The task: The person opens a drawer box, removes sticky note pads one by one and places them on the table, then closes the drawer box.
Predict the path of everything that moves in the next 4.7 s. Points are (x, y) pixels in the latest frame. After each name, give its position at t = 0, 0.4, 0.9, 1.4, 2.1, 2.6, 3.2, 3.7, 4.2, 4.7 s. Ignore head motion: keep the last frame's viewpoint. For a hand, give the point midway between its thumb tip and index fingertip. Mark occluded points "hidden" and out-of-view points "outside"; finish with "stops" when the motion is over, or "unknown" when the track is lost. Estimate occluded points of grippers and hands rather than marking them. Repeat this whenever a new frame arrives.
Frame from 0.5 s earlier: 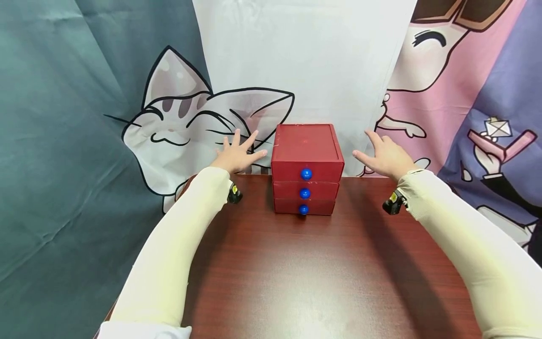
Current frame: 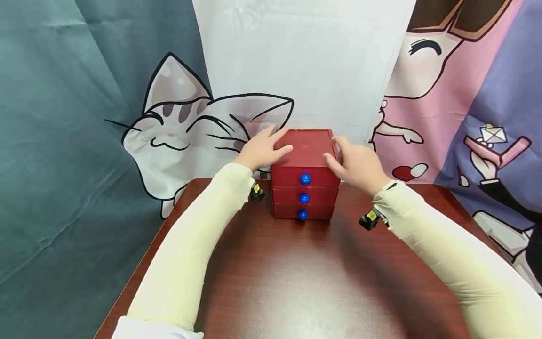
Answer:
red drawer with blue knob: (306, 176) (306, 176) (306, 176) (306, 178) (307, 186) (308, 191) (308, 194) (308, 198) (309, 201) (310, 204)
left hand: (289, 136) (306, 147) (308, 155) unknown
right hand: (329, 148) (303, 174) (301, 176) (302, 178) (304, 188) (304, 195) (304, 200) (306, 203) (307, 208) (307, 212)

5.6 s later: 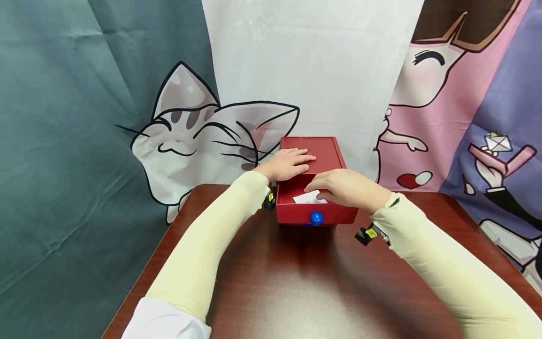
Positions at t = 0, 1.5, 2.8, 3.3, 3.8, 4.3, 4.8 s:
white sticky note pad: (310, 199) (308, 194) (316, 187) (336, 173) (357, 164) (370, 185) (365, 205)
right hand: (311, 196) (306, 197) (316, 189) (339, 175) (364, 166) (369, 186) (366, 206)

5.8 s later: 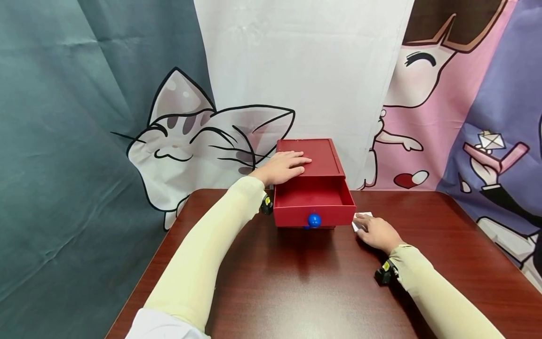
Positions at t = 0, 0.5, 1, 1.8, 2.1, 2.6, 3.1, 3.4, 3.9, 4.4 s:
right hand: (357, 225) (354, 220) (353, 219) (355, 215) (360, 207) (358, 203) (358, 188) (335, 201) (303, 223) (302, 219)

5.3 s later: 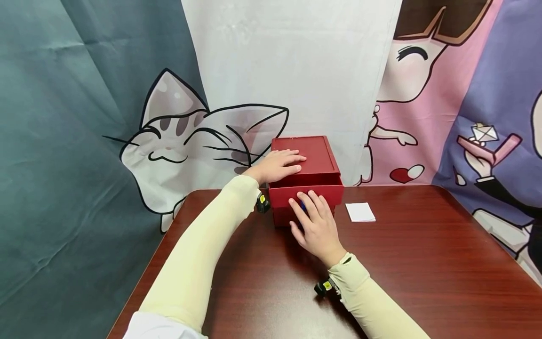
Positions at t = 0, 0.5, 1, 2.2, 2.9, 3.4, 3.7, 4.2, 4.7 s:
red drawer with blue knob: (291, 213) (291, 213) (291, 213) (291, 213) (291, 213) (291, 213) (302, 205) (303, 204) (305, 212)
right hand: (291, 212) (289, 209) (289, 204) (288, 200) (289, 207) (305, 206) (302, 206) (304, 206) (305, 216)

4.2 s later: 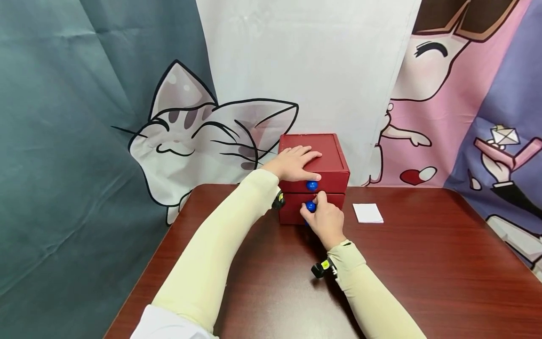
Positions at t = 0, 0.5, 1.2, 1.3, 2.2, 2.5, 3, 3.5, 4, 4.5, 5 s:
red drawer with blue knob: (312, 203) (313, 211) (313, 217) (313, 218) (314, 226) stops
yellow sticky note pad with white back: hidden (321, 208) (321, 208) (321, 208) (321, 208) (321, 208) (321, 208) (321, 208) (310, 211) (312, 208) (314, 204)
right hand: (310, 204) (311, 215) (312, 225) (312, 226) (311, 236) (312, 238) (320, 222) (317, 210) (314, 218) (319, 213) (318, 209)

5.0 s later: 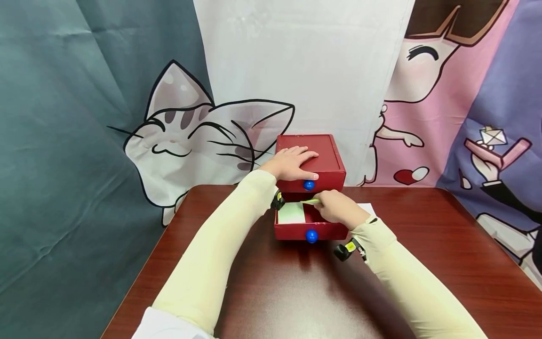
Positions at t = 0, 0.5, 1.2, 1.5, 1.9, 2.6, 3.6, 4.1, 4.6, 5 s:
yellow sticky note pad with white back: (313, 202) (322, 198) (355, 194) (369, 199) (372, 211) (372, 231) (367, 236) stops
right hand: (314, 208) (321, 198) (359, 188) (373, 191) (378, 203) (374, 222) (361, 233) stops

